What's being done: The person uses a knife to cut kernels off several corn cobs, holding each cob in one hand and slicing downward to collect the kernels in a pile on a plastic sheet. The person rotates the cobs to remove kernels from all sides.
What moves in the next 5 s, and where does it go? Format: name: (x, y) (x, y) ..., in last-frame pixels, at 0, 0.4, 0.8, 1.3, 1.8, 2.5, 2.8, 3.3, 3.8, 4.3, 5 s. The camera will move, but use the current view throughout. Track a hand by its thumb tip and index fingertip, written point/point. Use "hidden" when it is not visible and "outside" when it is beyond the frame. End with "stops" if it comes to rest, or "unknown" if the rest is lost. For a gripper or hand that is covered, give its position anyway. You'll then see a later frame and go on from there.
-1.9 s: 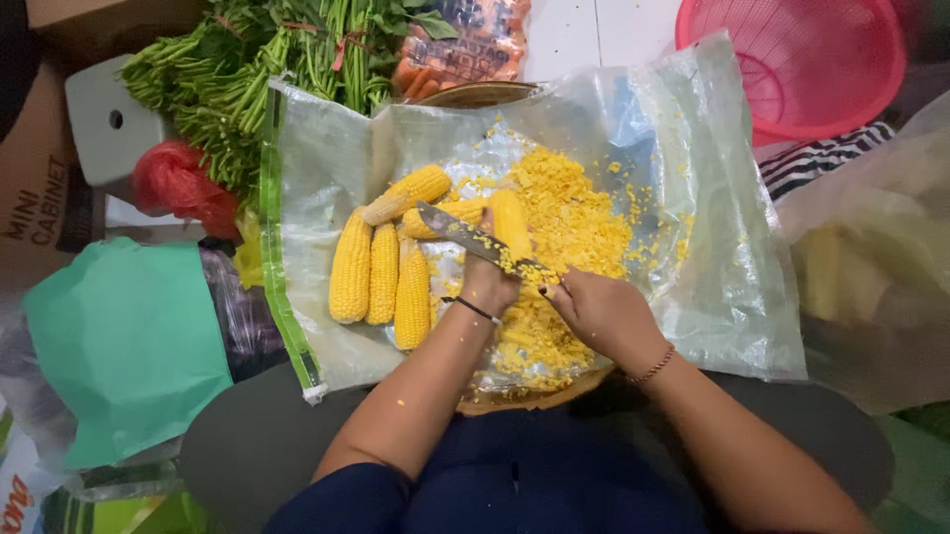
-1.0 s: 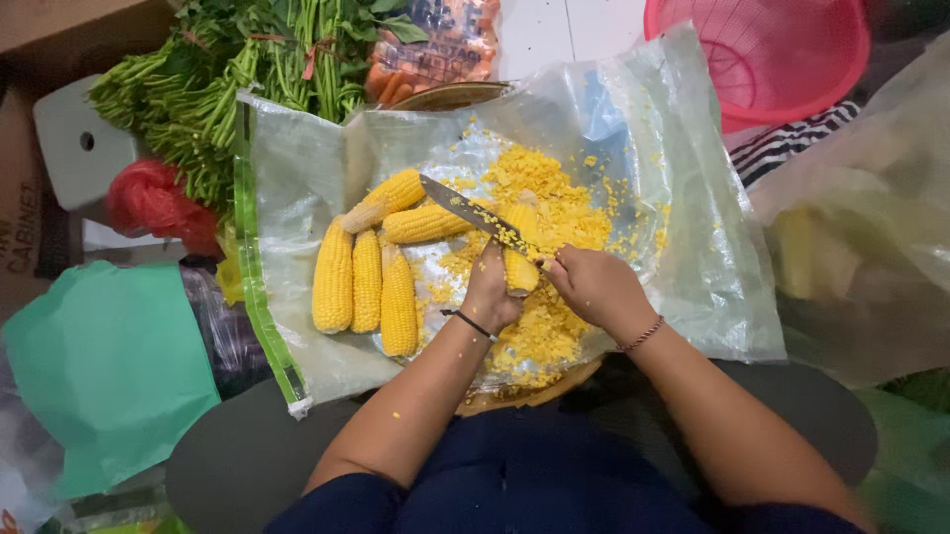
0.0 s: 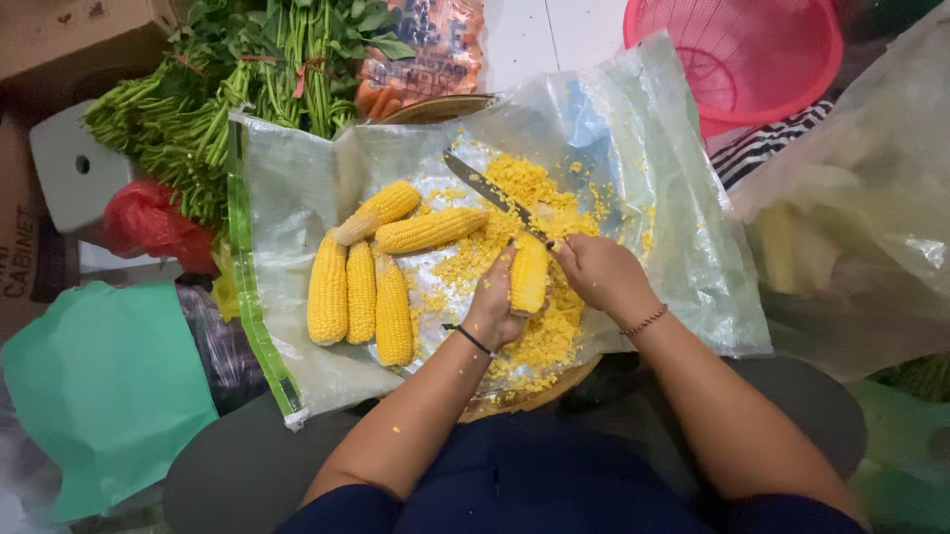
kitchen knife: (505, 202) (504, 208) (462, 272) (456, 254) (466, 251) (478, 242) (490, 216) (497, 205) (459, 278) (459, 269) (471, 266)
partly shaved corn cob: (530, 267) (515, 249) (460, 225) (502, 249) (509, 248) (497, 244) (524, 262) (524, 261) (455, 225) (494, 240) (484, 239)
left hand: (508, 247)/(530, 248) (498, 236)/(511, 234) (435, 210)/(461, 207) (482, 233)/(503, 235) (488, 233)/(509, 235) (477, 231)/(501, 233) (501, 243)/(520, 247) (504, 241)/(530, 246) (432, 211)/(466, 212) (470, 226)/(497, 230) (463, 228)/(487, 228)
right hand: (557, 250)/(572, 262) (557, 256)/(577, 266) (524, 307)/(549, 314) (522, 291)/(545, 296) (529, 288)/(551, 297) (538, 283)/(558, 294) (550, 261)/(566, 273) (554, 249)/(569, 264) (525, 309)/(548, 315) (524, 300)/(548, 305) (532, 297)/(554, 302)

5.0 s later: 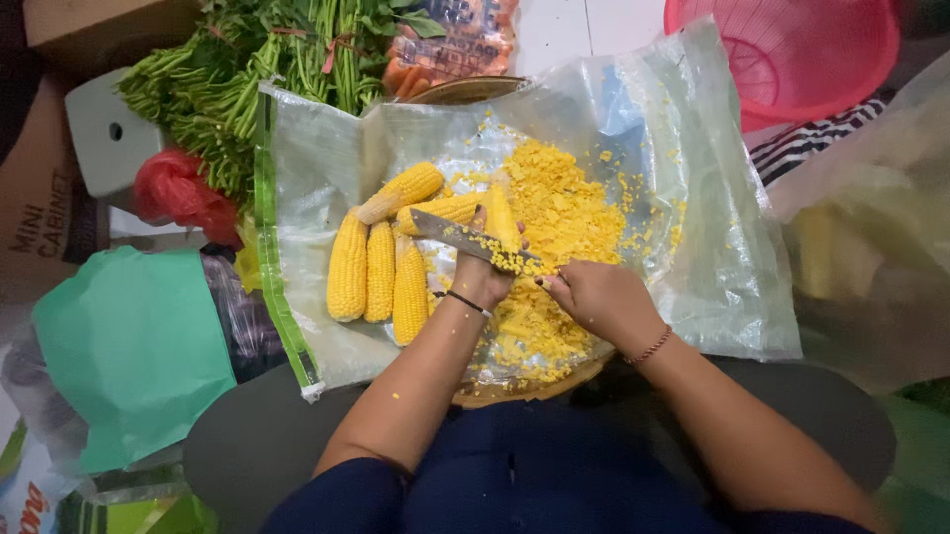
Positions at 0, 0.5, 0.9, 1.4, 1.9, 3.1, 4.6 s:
kitchen knife: (487, 248) (494, 231) (502, 223) (507, 209) (514, 217) (501, 203) (484, 228)
partly shaved corn cob: (502, 221) (516, 219) (518, 222) (522, 231) (511, 229) (540, 243) (525, 232)
left hand: (480, 208)/(505, 210) (492, 206)/(518, 215) (499, 216)/(522, 218) (504, 219)/(528, 221) (487, 212)/(507, 216) (518, 230)/(534, 227) (502, 218)/(525, 224)
right hand: (548, 282)/(570, 289) (555, 271)/(583, 283) (561, 266)/(585, 277) (564, 254)/(588, 269) (570, 256)/(592, 274) (564, 254)/(585, 268) (550, 271)/(572, 276)

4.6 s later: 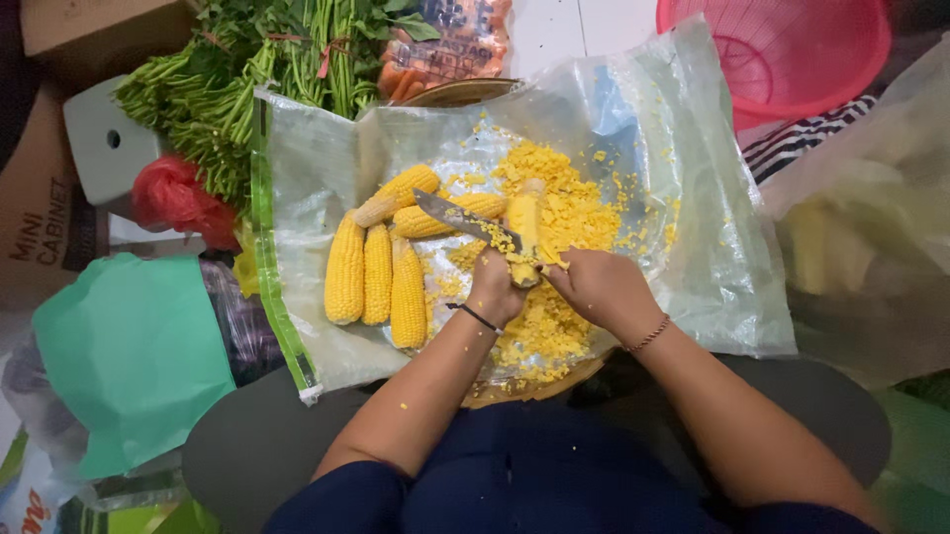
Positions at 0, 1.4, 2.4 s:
kitchen knife: (484, 228) (509, 216) (492, 236)
right hand: (549, 270)/(571, 275) (568, 257)/(588, 262) (556, 273)/(577, 282)

